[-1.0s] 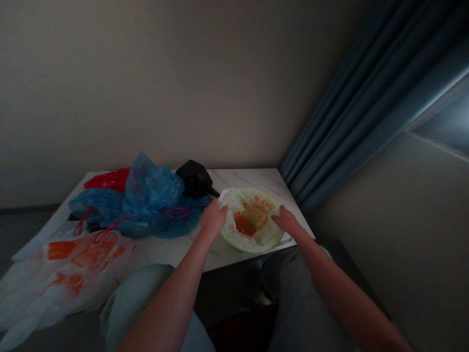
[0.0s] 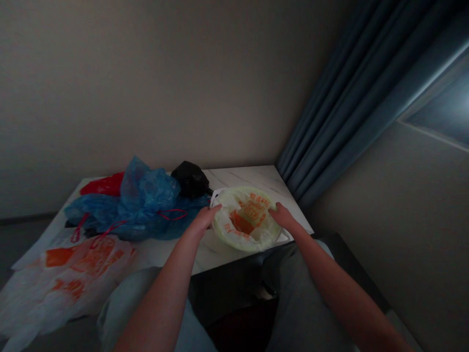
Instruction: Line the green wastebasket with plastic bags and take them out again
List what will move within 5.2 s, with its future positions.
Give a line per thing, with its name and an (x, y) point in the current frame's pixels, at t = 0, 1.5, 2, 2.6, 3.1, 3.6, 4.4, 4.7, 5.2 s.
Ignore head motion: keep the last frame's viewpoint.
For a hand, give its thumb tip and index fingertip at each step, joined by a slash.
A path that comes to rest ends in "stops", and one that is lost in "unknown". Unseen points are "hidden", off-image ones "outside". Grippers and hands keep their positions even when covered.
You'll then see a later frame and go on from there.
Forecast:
left hand: (222, 205)/(222, 210) (239, 228)/(241, 219) (273, 240)/(271, 245) (257, 227)/(257, 233) (235, 220)/(233, 219) (233, 206)/(235, 206) (222, 204)/(218, 205) (220, 199)/(214, 198) (204, 215)/(207, 221)
right hand: (270, 210)/(273, 208) (271, 211)/(271, 208) (270, 211)/(271, 207) (265, 213)/(270, 208) (267, 218)/(269, 205) (266, 219)/(271, 204) (270, 213)/(269, 203) (267, 205)/(270, 209) (276, 191)/(268, 199)

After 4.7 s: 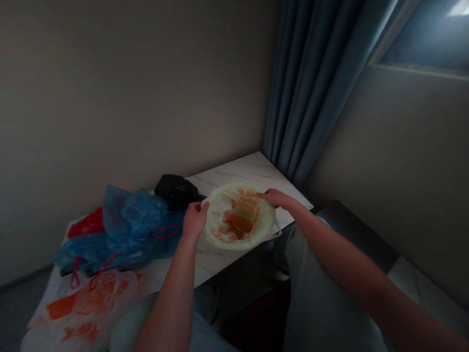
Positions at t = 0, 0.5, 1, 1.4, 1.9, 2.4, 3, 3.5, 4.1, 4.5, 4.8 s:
green plastic wastebasket: (239, 218) (236, 218) (237, 220) (239, 219) (239, 219) (239, 219) (239, 219) (243, 215) stops
translucent white bag with orange lettering: (239, 216) (236, 216) (237, 218) (238, 217) (239, 217) (239, 217) (239, 217) (243, 213) (247, 210) (244, 212) (243, 212)
left hand: (207, 204)/(202, 205) (194, 225)/(199, 230) (209, 231)/(210, 229) (207, 231)/(210, 229) (208, 231)/(209, 230) (209, 230)/(209, 230) (209, 230)/(209, 228) (213, 227)/(213, 224) (220, 227)/(218, 228) (217, 224)/(220, 224) (219, 226)/(220, 225)
right hand: (257, 195)/(262, 198) (263, 179)/(257, 189) (245, 189)/(248, 195) (253, 187)/(249, 191) (252, 187)/(251, 192) (252, 187)/(250, 191) (253, 186)/(255, 191) (253, 185)/(257, 187) (256, 184)/(262, 185) (255, 185)/(258, 188) (251, 189)/(257, 186)

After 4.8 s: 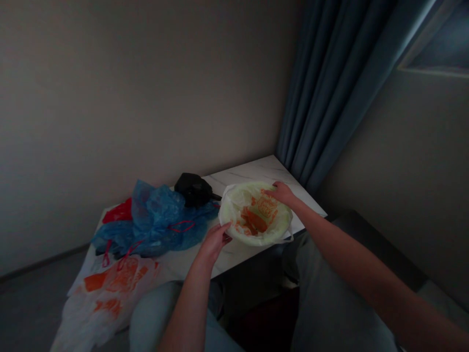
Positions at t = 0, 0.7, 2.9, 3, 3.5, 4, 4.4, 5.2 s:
green plastic wastebasket: (256, 215) (247, 219) (242, 220) stops
translucent white bag with orange lettering: (255, 213) (247, 217) (241, 218) (241, 217) (246, 219) (239, 221) stops
white bag with bold orange panel: (106, 295) (106, 295) hidden (113, 264) (197, 184) (229, 200) (247, 210) (239, 222)
left hand: (232, 224)/(232, 224) (219, 224)/(220, 224) unknown
right hand: (264, 192)/(270, 189) (262, 190)/(267, 197) (257, 193)/(261, 197) (257, 193)/(261, 196) (258, 194)/(261, 198) (258, 193)/(260, 196) (247, 210)/(243, 200) (257, 235)/(254, 233)

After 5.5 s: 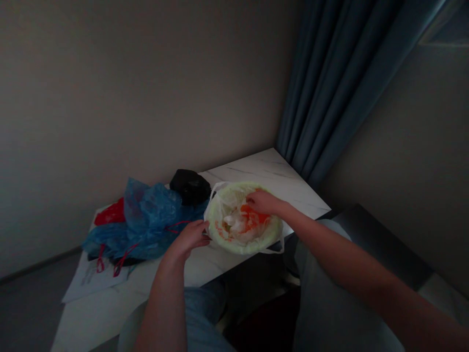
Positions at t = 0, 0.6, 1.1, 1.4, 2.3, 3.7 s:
left hand: (215, 222)/(214, 225) (215, 231)/(218, 235) (212, 229)/(211, 232) (211, 227)/(209, 227) (217, 235)/(213, 243) (208, 218)/(207, 218)
right hand: (251, 204)/(249, 207) (263, 188)/(262, 193) (263, 190)/(260, 195) unknown

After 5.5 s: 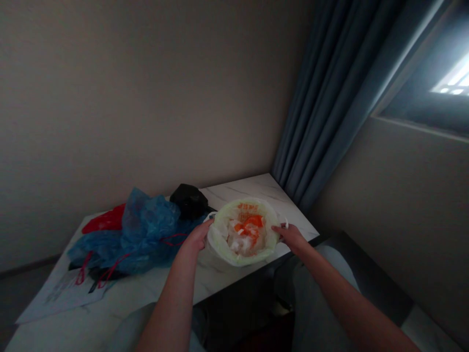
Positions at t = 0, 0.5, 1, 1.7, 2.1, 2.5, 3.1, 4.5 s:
left hand: (221, 218)/(224, 220) (218, 220)/(216, 218) (214, 211)/(213, 213) (212, 212)/(211, 212) (223, 241)/(221, 244) (223, 243)/(221, 250) (218, 240)/(226, 246) (222, 211)/(218, 213)
right hand: (272, 228)/(276, 230) (276, 226)/(281, 229) (274, 210)/(279, 218) (284, 197)/(280, 207) unknown

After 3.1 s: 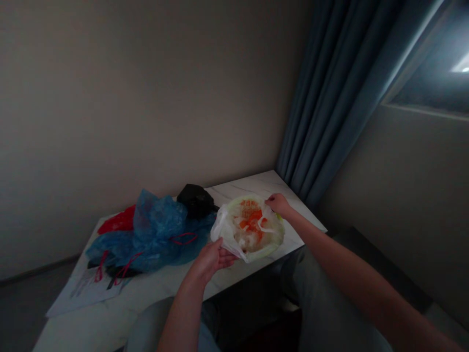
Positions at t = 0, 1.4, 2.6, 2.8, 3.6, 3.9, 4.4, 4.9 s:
translucent white bag with orange lettering: (248, 228) (252, 231) (251, 231) (251, 230) (255, 226) (257, 228) (257, 230) (262, 231)
left hand: (225, 239)/(232, 244) (227, 209)/(223, 211) (230, 204)/(229, 208) (225, 203)/(222, 202) (247, 243)/(246, 233) (235, 226)/(237, 216) (199, 215)/(203, 212) unknown
right hand: (266, 203)/(267, 206) (278, 230)/(289, 242) (276, 221)/(274, 231) (282, 216)/(283, 220) (281, 201)/(285, 183) (285, 202)/(285, 189) (307, 193)/(305, 197) (285, 192)/(283, 197)

